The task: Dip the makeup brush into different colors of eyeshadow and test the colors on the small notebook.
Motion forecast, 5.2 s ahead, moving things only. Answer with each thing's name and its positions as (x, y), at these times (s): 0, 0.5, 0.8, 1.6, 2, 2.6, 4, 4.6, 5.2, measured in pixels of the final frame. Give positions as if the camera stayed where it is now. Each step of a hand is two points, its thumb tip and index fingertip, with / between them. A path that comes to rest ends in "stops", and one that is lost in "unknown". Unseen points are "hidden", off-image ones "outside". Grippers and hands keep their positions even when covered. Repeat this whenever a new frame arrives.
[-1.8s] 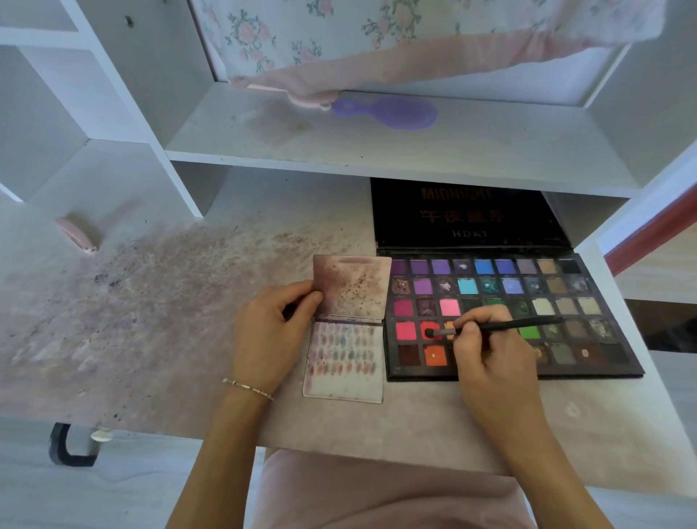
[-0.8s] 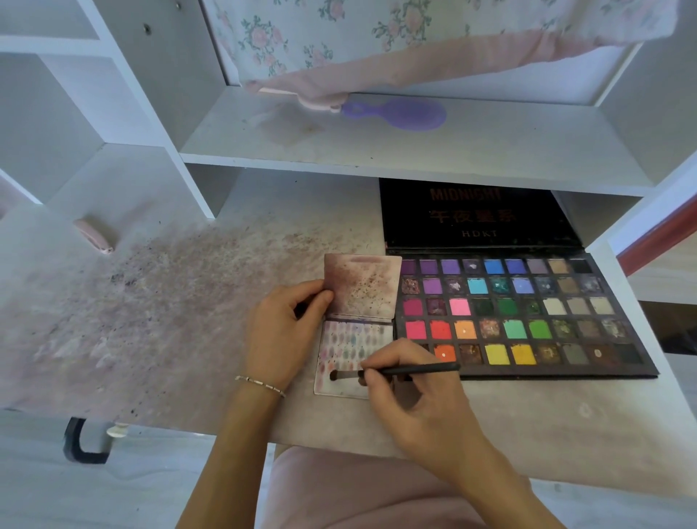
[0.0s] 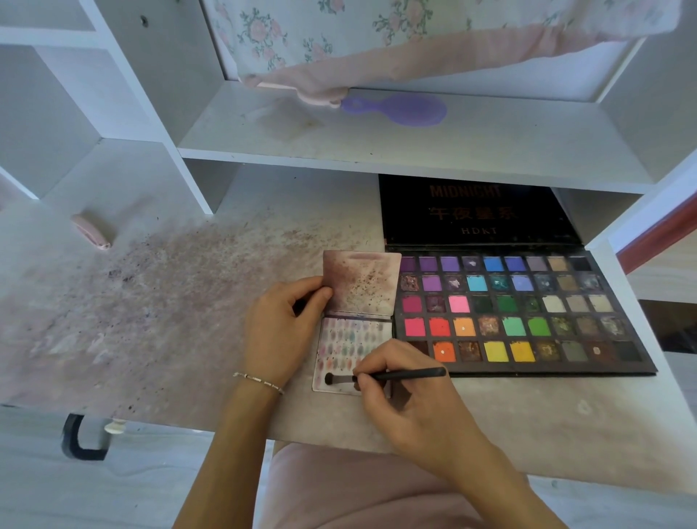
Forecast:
black makeup brush: (387, 375) (386, 374) (387, 371) (510, 347) (549, 338) (543, 341) (395, 381) (411, 376) (559, 344)
right hand: (354, 376)/(353, 382) (354, 374)/(353, 380) (356, 373)/(355, 378) (481, 333)/(461, 332) (512, 328)/(502, 328) (507, 330)/(494, 327) (363, 380)/(353, 382) (378, 370)/(364, 373) (521, 326)/(513, 328)

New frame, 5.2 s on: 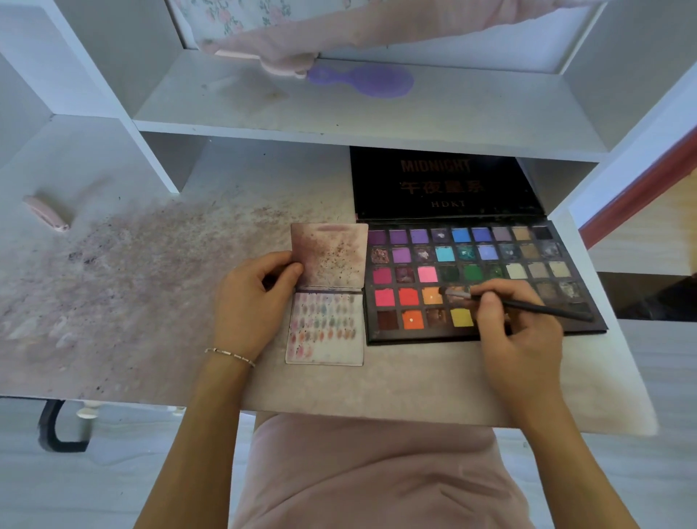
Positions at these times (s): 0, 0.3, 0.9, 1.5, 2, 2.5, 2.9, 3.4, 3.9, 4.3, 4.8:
black makeup brush: (516, 304) (525, 302) (526, 303) (468, 315) (377, 340) (374, 344) (372, 344) (416, 330) (566, 312) (552, 308) (549, 311)
right hand: (483, 291)/(474, 292) (490, 292)/(482, 292) (493, 296)/(484, 296) (435, 307)/(423, 304) (346, 340)/(336, 342) (343, 347)/(334, 347) (343, 344)/(334, 348) (383, 322)/(364, 321) (513, 296)/(516, 297) (505, 297)/(507, 296) (505, 301)/(501, 299)

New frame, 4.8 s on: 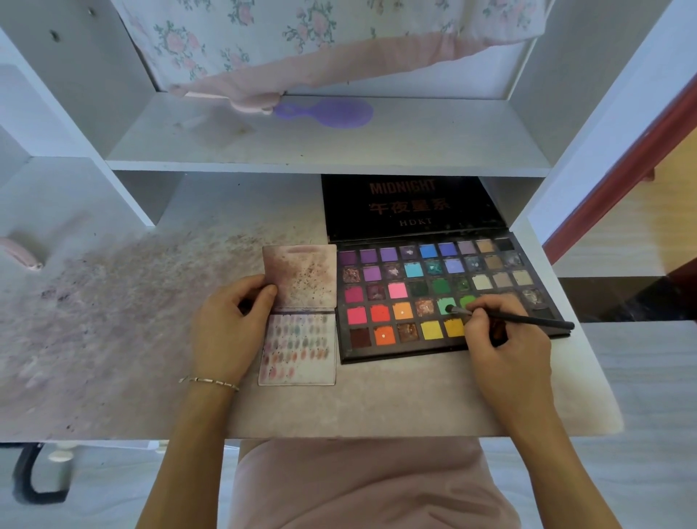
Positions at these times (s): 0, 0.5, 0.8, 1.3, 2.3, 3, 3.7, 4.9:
black makeup brush: (510, 317) (486, 321) (394, 344) (352, 364) (353, 367) (494, 330) (526, 321) (368, 364)
right hand: (470, 311)/(464, 309) (444, 313)/(442, 315) (360, 348)/(355, 348) (320, 371)/(315, 373) (321, 374)/(318, 375) (455, 317)/(447, 311) (492, 311)/(484, 305) (334, 371)/(324, 370)

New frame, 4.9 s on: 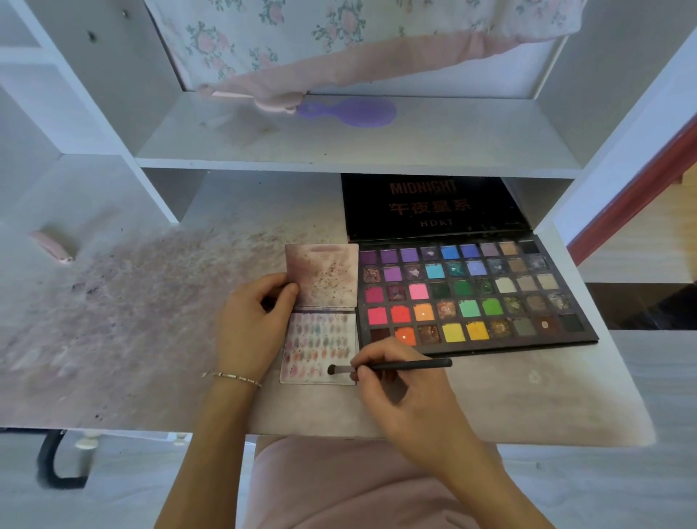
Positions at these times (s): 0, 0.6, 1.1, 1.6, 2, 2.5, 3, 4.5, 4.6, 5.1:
black makeup brush: (390, 365) (384, 369) (384, 367) (467, 342) (574, 326) (569, 321) (517, 335) (413, 359) (444, 352) (604, 326)
right hand: (356, 371)/(346, 370) (352, 370)/(341, 370) (352, 371)/(341, 371) (424, 332)/(409, 325) (528, 308)/(523, 304) (535, 309)/(523, 301) (475, 324)/(466, 315) (375, 359)/(364, 357) (402, 343)/(389, 338) (569, 307)/(560, 295)

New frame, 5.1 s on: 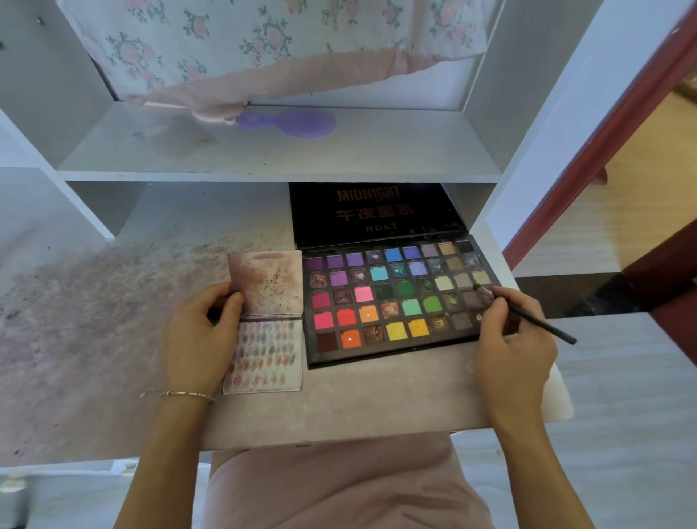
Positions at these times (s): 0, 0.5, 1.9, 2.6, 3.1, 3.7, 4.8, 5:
black makeup brush: (525, 314) (518, 313) (342, 367) (348, 365) (489, 324) (533, 309) (374, 351) (356, 362)
right hand: (496, 299)/(488, 289) (489, 302)/(480, 294) (310, 374)/(300, 379) (314, 373)/(305, 377) (451, 312)/(448, 299) (506, 299)/(498, 289) (339, 355)/(334, 354) (324, 370)/(316, 374)

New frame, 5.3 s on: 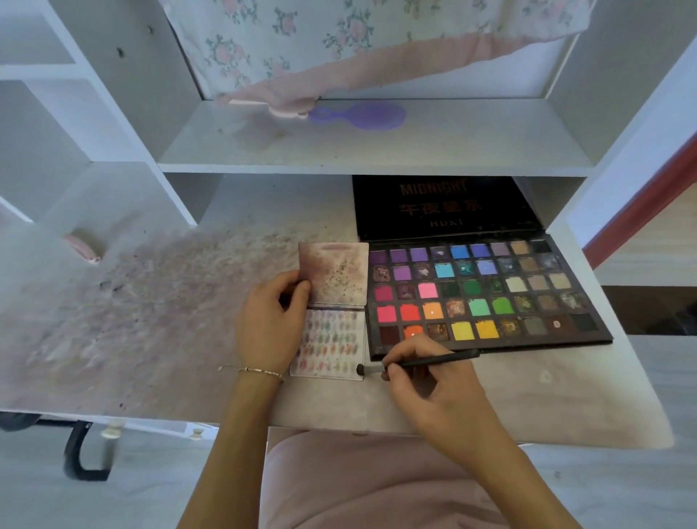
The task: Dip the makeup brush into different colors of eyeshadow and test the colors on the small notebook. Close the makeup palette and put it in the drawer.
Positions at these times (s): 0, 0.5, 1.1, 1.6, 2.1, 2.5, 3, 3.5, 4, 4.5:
black makeup brush: (418, 361) (417, 359) (460, 331) (453, 323) (440, 316) (302, 258) (281, 258) stops
small swatch notebook: (332, 310) (332, 309) (331, 310) (328, 361) (312, 323) (246, 273) (233, 268) (235, 267) (226, 267) (219, 258)
black eyeshadow palette: (464, 263) (464, 263) (464, 263) (464, 263) (464, 263) (464, 263) (464, 263) (453, 279) (419, 314) (408, 316)
left hand: (304, 278)/(309, 270) (304, 278)/(310, 271) (305, 273)/(312, 259) (293, 302)/(319, 322) (309, 321)/(317, 311) (247, 279)/(252, 251) (240, 275)/(240, 244) (240, 275)/(240, 245) (224, 272)/(229, 250) (330, 296)/(312, 259)
right hand: (385, 368)/(380, 369) (382, 365)/(380, 371) (421, 329)/(413, 327) (435, 326)/(415, 331) (420, 314)/(406, 319) (284, 252)/(291, 265) (307, 241)/(309, 217) (350, 284)/(353, 248) (342, 284)/(339, 255) (462, 237)/(466, 219)

